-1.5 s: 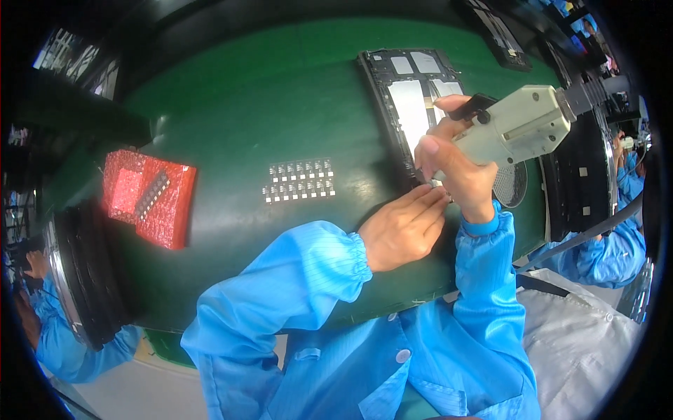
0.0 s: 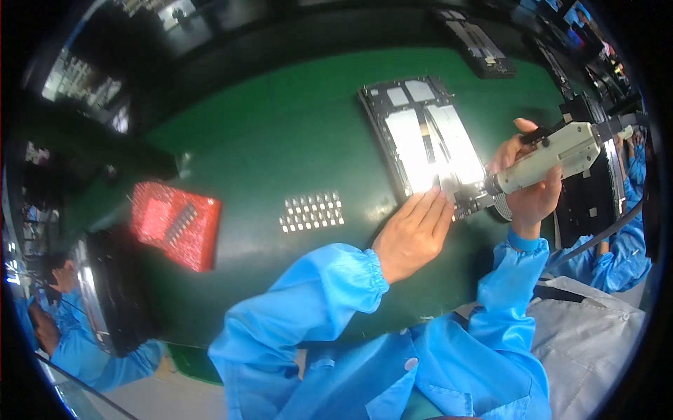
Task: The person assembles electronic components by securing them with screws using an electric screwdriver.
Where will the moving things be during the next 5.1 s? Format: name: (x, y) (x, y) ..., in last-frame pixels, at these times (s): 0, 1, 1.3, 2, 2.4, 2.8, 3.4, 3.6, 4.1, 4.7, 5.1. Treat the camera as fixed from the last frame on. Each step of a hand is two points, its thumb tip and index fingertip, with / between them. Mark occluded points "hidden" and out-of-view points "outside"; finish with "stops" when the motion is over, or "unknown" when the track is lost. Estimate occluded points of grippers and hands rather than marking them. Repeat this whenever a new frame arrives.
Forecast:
electric screwdriver: (547, 157) (471, 174) (473, 166) (533, 148) (539, 156) (538, 156) (540, 160) (540, 152) (562, 159) (550, 159) (549, 156)
black tablet chassis with silver panels: (426, 147) (283, 59) stops
black tablet chassis with silver panels: (475, 44) (470, 44) (441, 36) (407, 182) (414, 183) stops
strip of small circuit boards: (312, 211) (312, 211) (312, 211) (312, 211) (312, 211) (312, 216) (321, 205) (328, 203) stops
left hand: (434, 226)/(444, 206) (467, 79)/(461, 47) (420, 59)/(435, 43) (408, 278)/(419, 254) (382, 255)/(391, 237) (288, 225)/(278, 201) (298, 212)/(291, 207) (354, 216)/(354, 215) (412, 205)/(416, 196) (359, 210)/(361, 198) (355, 217)/(353, 210)
right hand: (554, 169)/(517, 115) (451, 201)/(446, 156) (447, 192)/(446, 150) (488, 160)/(492, 129) (494, 160)/(496, 128) (495, 162)/(496, 130) (492, 169)/(495, 136) (495, 165)/(501, 134) (525, 160)/(525, 136) (511, 162)/(517, 145) (510, 159)/(515, 140)

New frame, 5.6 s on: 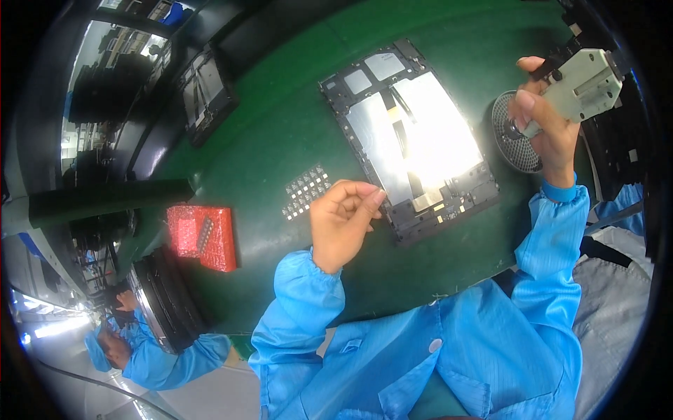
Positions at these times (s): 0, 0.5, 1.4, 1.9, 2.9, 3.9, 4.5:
electric screwdriver: (576, 89) (583, 95) (480, 78) (476, 99) (584, 76) (566, 70) (505, 100)
left hand: (381, 195)/(376, 190) (386, 203)/(380, 195) (426, 204)/(416, 177) (428, 204)/(418, 178) (429, 228)/(428, 200) (427, 226)/(435, 219) (438, 221)/(447, 208)
right hand: (525, 93)/(520, 60) (532, 97)/(527, 61) (387, 134)/(383, 88) (381, 148)/(382, 113) (529, 75)/(533, 49) (510, 73)/(517, 56) (403, 148)/(402, 97)

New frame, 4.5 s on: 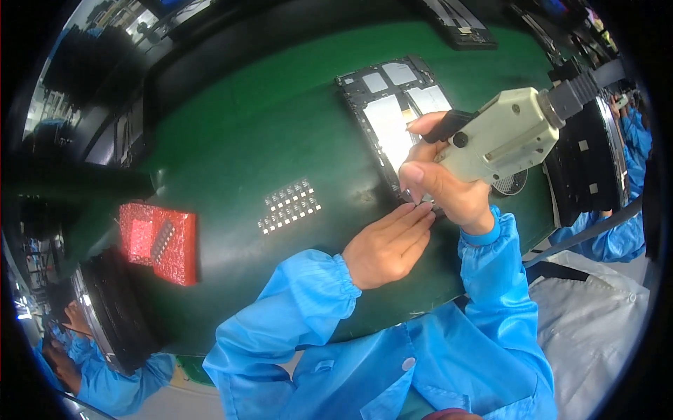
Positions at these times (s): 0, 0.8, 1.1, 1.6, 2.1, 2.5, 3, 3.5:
electric screwdriver: (503, 136) (487, 153) (498, 153) (497, 144) (492, 119) (494, 110) (488, 121) (485, 122)
black tablet chassis with silver panels: (402, 128) (402, 128) (400, 124) (266, 30) (206, 49) stops
left hand: (414, 243)/(424, 230) (413, 249)/(423, 234) (416, 238)/(429, 217) (280, 88)/(284, 77) (402, 129)/(382, 107) (407, 130)/(390, 109) (401, 129)/(384, 110) (394, 143)/(379, 118)
right hand: (407, 169)/(412, 122) (397, 185)/(400, 143) (410, 175)/(414, 128) (440, 157)/(447, 122) (452, 132)/(453, 101) (455, 130)/(449, 92) (445, 142)/(444, 111) (442, 142)/(442, 110)

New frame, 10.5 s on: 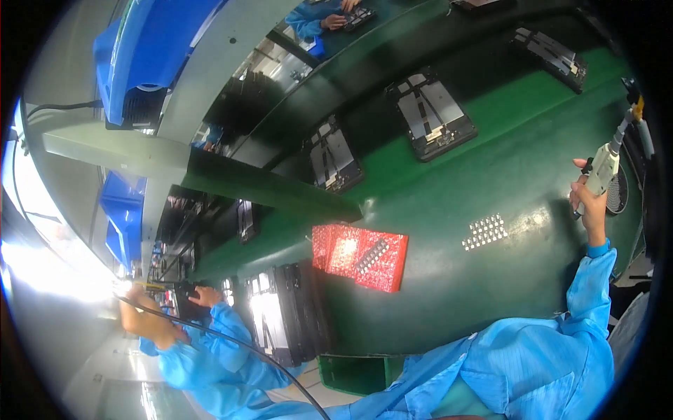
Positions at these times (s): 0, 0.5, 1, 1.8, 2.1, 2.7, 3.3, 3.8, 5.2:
electric screwdriver: (602, 170) (603, 184) (590, 199) (595, 233) (627, 247) hidden (640, 151) (616, 143) (620, 132)
round perforated screw tray: (615, 191) (615, 191) (615, 191) (615, 191) (615, 191) (615, 191) (575, 222) (574, 223) (568, 192)
left hand: (135, 293)/(136, 287) (395, 240)/(395, 226) (404, 132)/(396, 144) unknown
right hand: (575, 183)/(577, 160) (572, 198)/(573, 172) (560, 213)/(561, 183) (582, 270)/(584, 249) (610, 280)/(615, 276) (639, 169)/(638, 141) (612, 160)/(612, 137) (593, 156)/(593, 138) (598, 137)/(600, 119)

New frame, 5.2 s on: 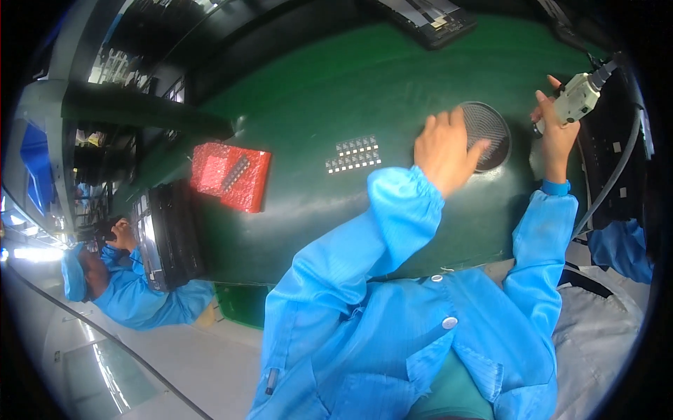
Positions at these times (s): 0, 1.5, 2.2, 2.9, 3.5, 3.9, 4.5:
electric screwdriver: (573, 101) (573, 102) (590, 119) (577, 116) (540, 96) (536, 98) (572, 115)
round perforated screw tray: (478, 136) (491, 150) (491, 150) (492, 152) (492, 158) (492, 158) hidden
strip of small circuit boards: (353, 154) (353, 154) (353, 154) (353, 154) (368, 152) (326, 157) (298, 180)
left hand: (483, 146)/(455, 110) (459, 179)/(464, 175) (502, 195)/(499, 183) (491, 209)/(490, 201) (368, 158)/(366, 153) (311, 157)/(311, 152) (343, 149)/(351, 139)
right hand: (538, 92)/(547, 77) (535, 98)/(546, 84) (541, 105)/(552, 85) (519, 111)/(527, 90) (485, 104)/(493, 80) (483, 109)/(490, 86) (522, 108)/(530, 83)

